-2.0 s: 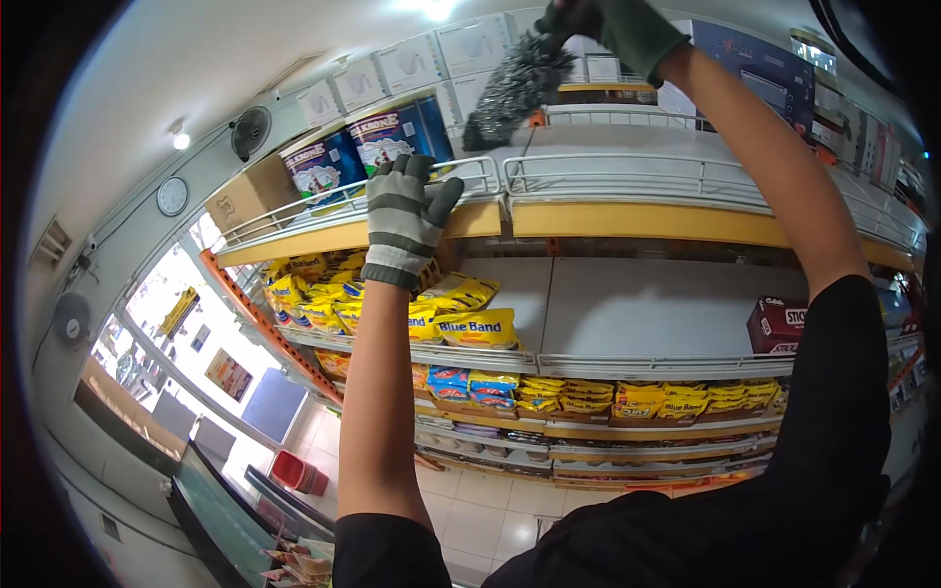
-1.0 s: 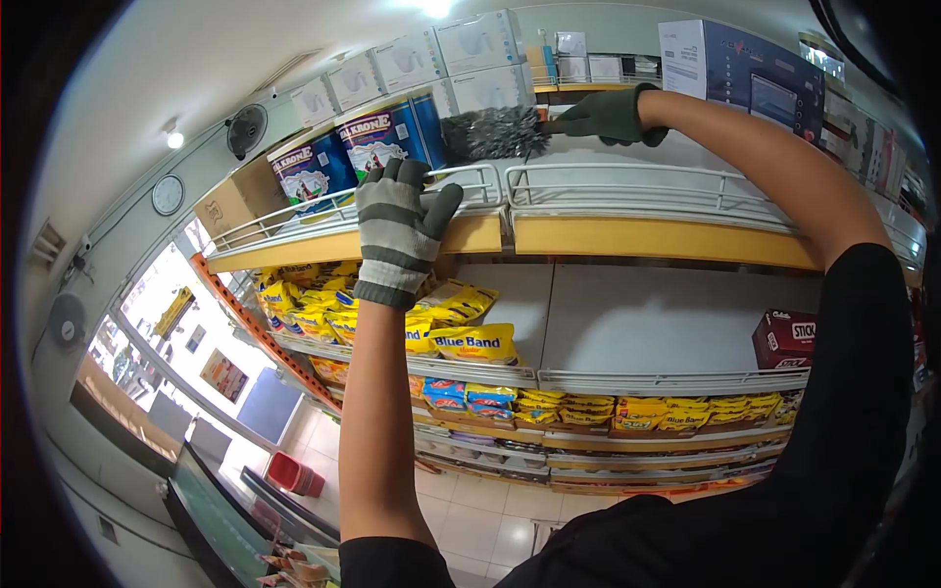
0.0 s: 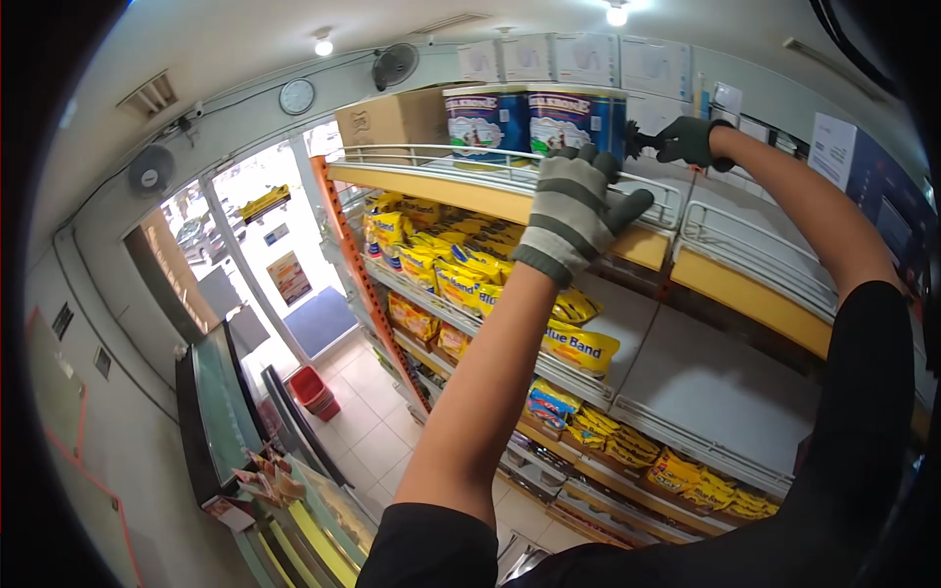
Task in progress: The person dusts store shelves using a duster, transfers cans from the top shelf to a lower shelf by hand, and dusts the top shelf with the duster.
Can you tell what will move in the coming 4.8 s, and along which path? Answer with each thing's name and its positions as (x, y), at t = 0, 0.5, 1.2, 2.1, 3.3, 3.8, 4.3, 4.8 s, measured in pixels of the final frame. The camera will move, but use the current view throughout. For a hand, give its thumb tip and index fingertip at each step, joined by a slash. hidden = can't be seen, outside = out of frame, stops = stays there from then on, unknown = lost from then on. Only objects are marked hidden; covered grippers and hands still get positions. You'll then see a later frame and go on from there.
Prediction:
gray fluffy duster: (632, 140) (636, 148) (866, 260) (827, 237) hidden hidden hidden hidden
right hand: (661, 160)/(660, 151) (666, 161)/(675, 168) (911, 315)/(914, 319) (889, 296)/(889, 292) unknown

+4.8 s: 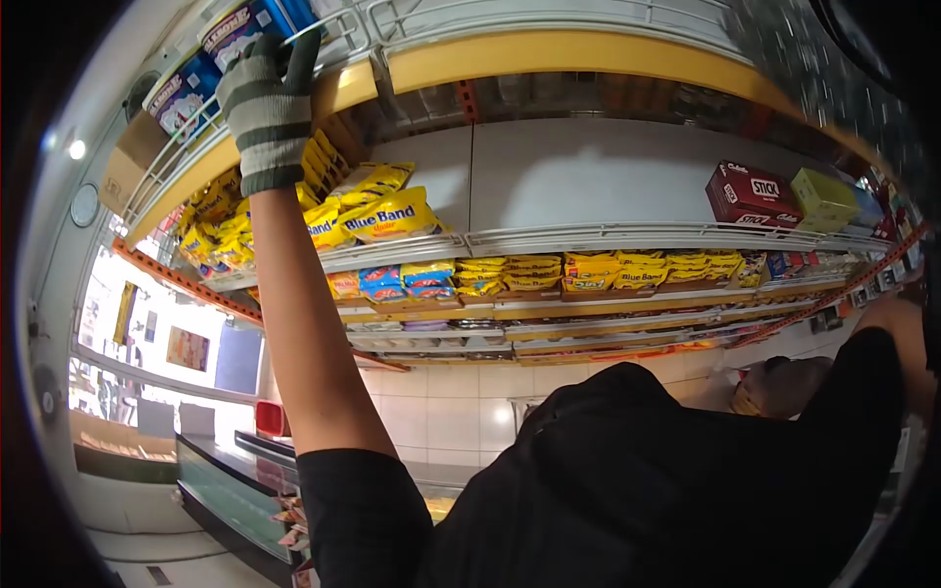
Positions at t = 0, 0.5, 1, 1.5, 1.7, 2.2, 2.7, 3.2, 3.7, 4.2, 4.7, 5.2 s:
gray fluffy duster: (838, 88) (761, 177) (607, 148) (586, 144) (580, 146) (539, 153) (579, 138) (645, 145) (633, 127) (678, 130) (634, 157) (693, 136)
left hand: (310, 39)/(290, 47) (311, 36)/(290, 44) (309, 46)/(292, 39) (316, 40)/(294, 45) (313, 41)/(294, 45) (313, 43)/(294, 45) (300, 55)/(294, 47) (272, 79)/(280, 45) (273, 76)/(279, 43) (269, 77)/(272, 51) (269, 78)/(277, 45) (274, 78)/(270, 55)

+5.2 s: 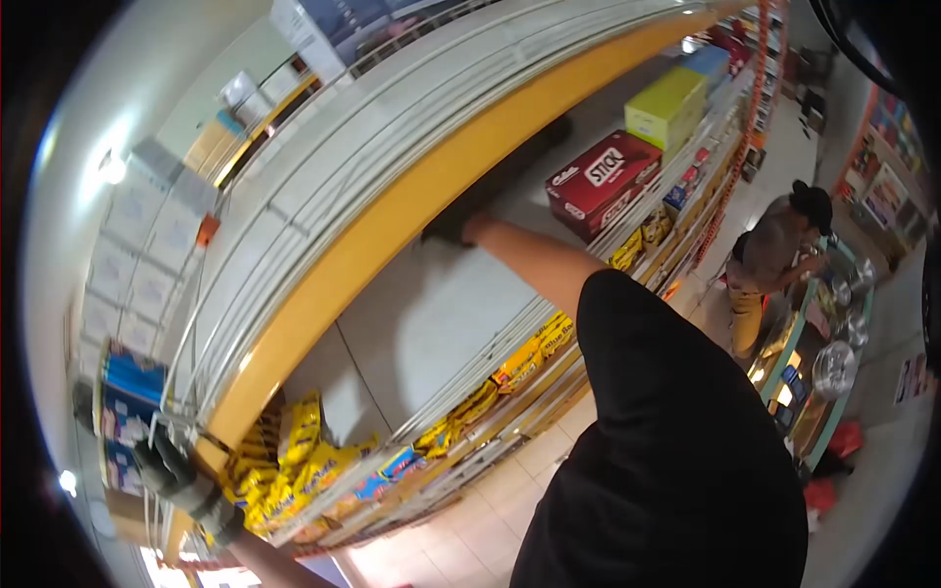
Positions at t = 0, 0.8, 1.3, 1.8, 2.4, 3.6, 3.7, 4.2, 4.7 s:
gray fluffy duster: (507, 173) (478, 204) (528, 155) (496, 176) (403, 283) (428, 362) (407, 367) (452, 340) (425, 297)
right hand: (423, 244)/(431, 233) (404, 306)/(404, 293) (437, 220)/(439, 213) (443, 226)/(451, 210) (462, 292)/(439, 282) (514, 262)/(502, 243) (495, 287)/(486, 276) (526, 285)/(512, 263) (533, 256)/(531, 240)

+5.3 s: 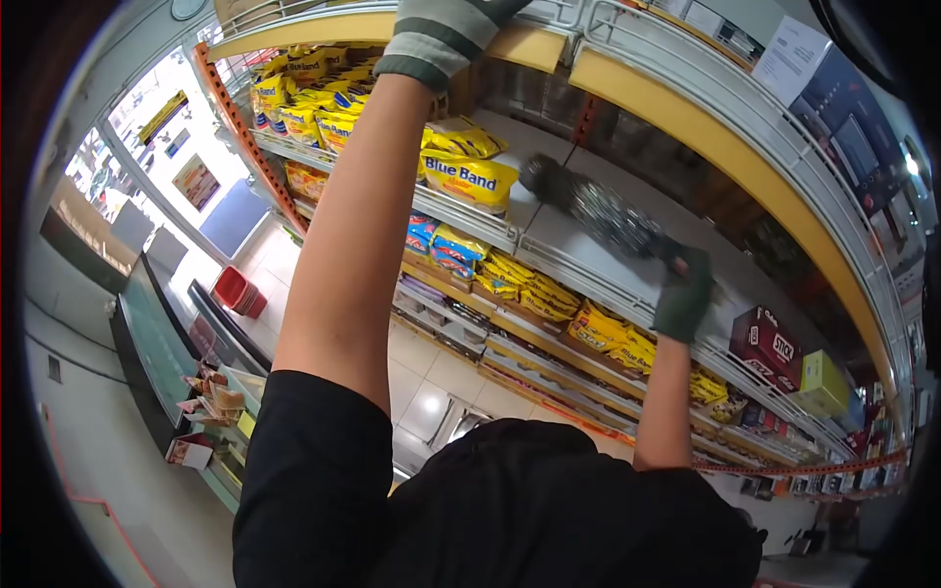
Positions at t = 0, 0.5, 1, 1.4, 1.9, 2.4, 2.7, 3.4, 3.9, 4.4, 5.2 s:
gray fluffy duster: (606, 216) (571, 189) (541, 155) (576, 171) (707, 264) (748, 318) (688, 320) (771, 359) (727, 304) (660, 257) (660, 249)
left hand: outside outside outside outside outside outside outside outside outside outside (514, 10)/outside
right hand: (698, 258)/(680, 254) (618, 234)/(614, 221) (568, 184)/(560, 172) (589, 229)/(588, 204) (697, 305)/(700, 292) (724, 349)/(734, 335) (735, 396)/(717, 366) (805, 397)/(811, 385) (680, 331)/(694, 317) (652, 334)/(660, 313) (670, 327)/(674, 306)

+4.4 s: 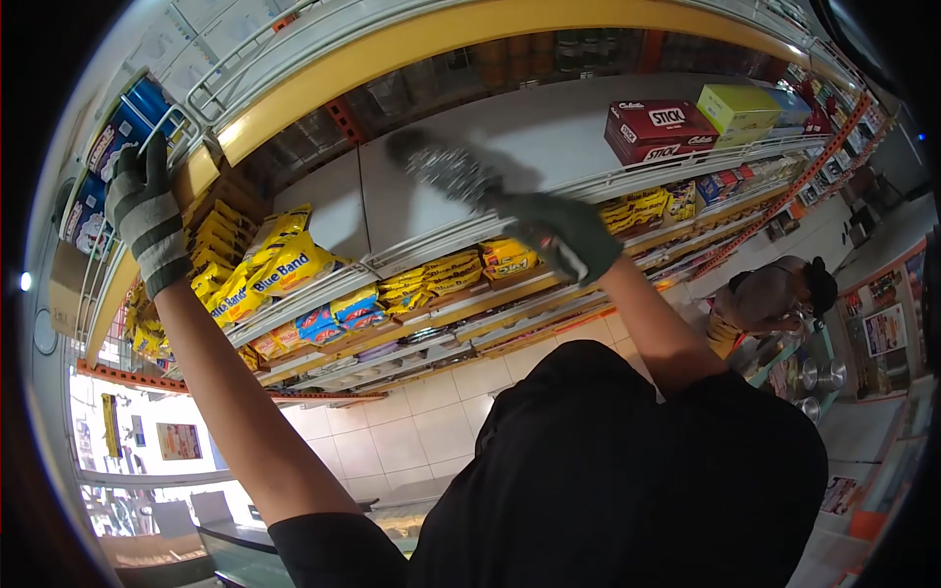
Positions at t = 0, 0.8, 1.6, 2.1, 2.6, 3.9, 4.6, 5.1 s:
gray fluffy duster: (453, 173) (465, 160) (516, 137) (499, 158) (498, 154) (502, 139) (426, 178) (425, 176)
left hand: (158, 143)/(148, 144) (180, 152)/(157, 139) (152, 143)/(137, 166) (95, 189)/(68, 192) (86, 379)/(66, 368) (388, 441)/(377, 437) (484, 527)/(486, 537) (498, 490)/(504, 489)
right hand: (512, 234)/(500, 212) (535, 206)/(524, 187) (545, 188)/(538, 161) (507, 229)/(510, 213) (515, 212)/(504, 193) (527, 183)/(518, 176) (497, 193)/(477, 183) (483, 189)/(460, 177)

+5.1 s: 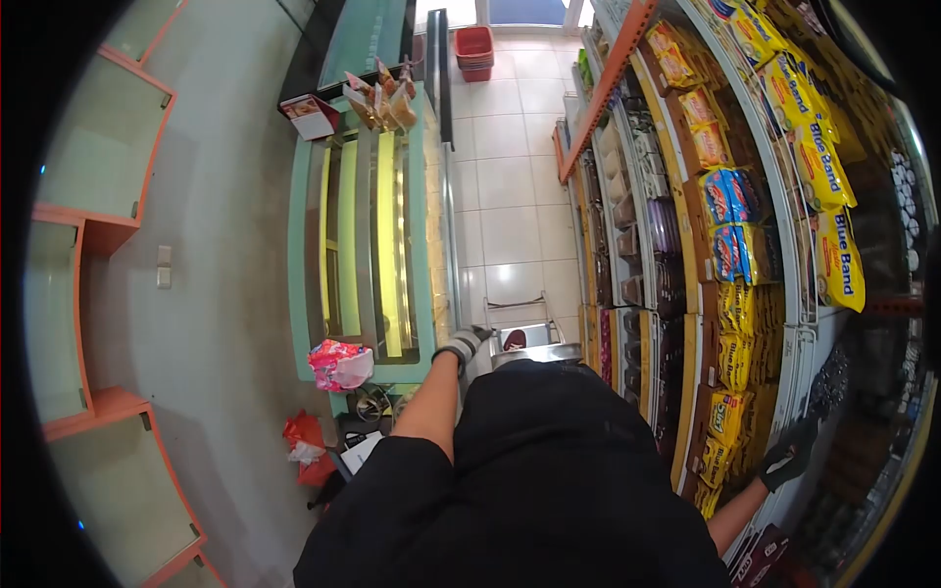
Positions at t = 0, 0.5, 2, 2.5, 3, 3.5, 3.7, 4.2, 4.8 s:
gray fluffy duster: (826, 391) (828, 386) (840, 421) (845, 433) (835, 475) (840, 501) (821, 514) (822, 511) (818, 469)
left hand: (493, 332)/(487, 333) (483, 315)/(476, 317) (489, 311)/(482, 312) (496, 306)/(488, 313) (497, 292)/(491, 302) (523, 283)/(517, 287) (550, 287)/(546, 284) (684, 387)/(706, 354) (761, 497)/(771, 509)
right hand: (798, 436)/(812, 419) (799, 428)/(809, 418) (813, 480)/(822, 472) (819, 459)/(828, 451) (811, 465)/(817, 463) (814, 517)/(826, 515) (783, 518)/(797, 518) (782, 518)/(783, 517) (776, 476)/(787, 469)

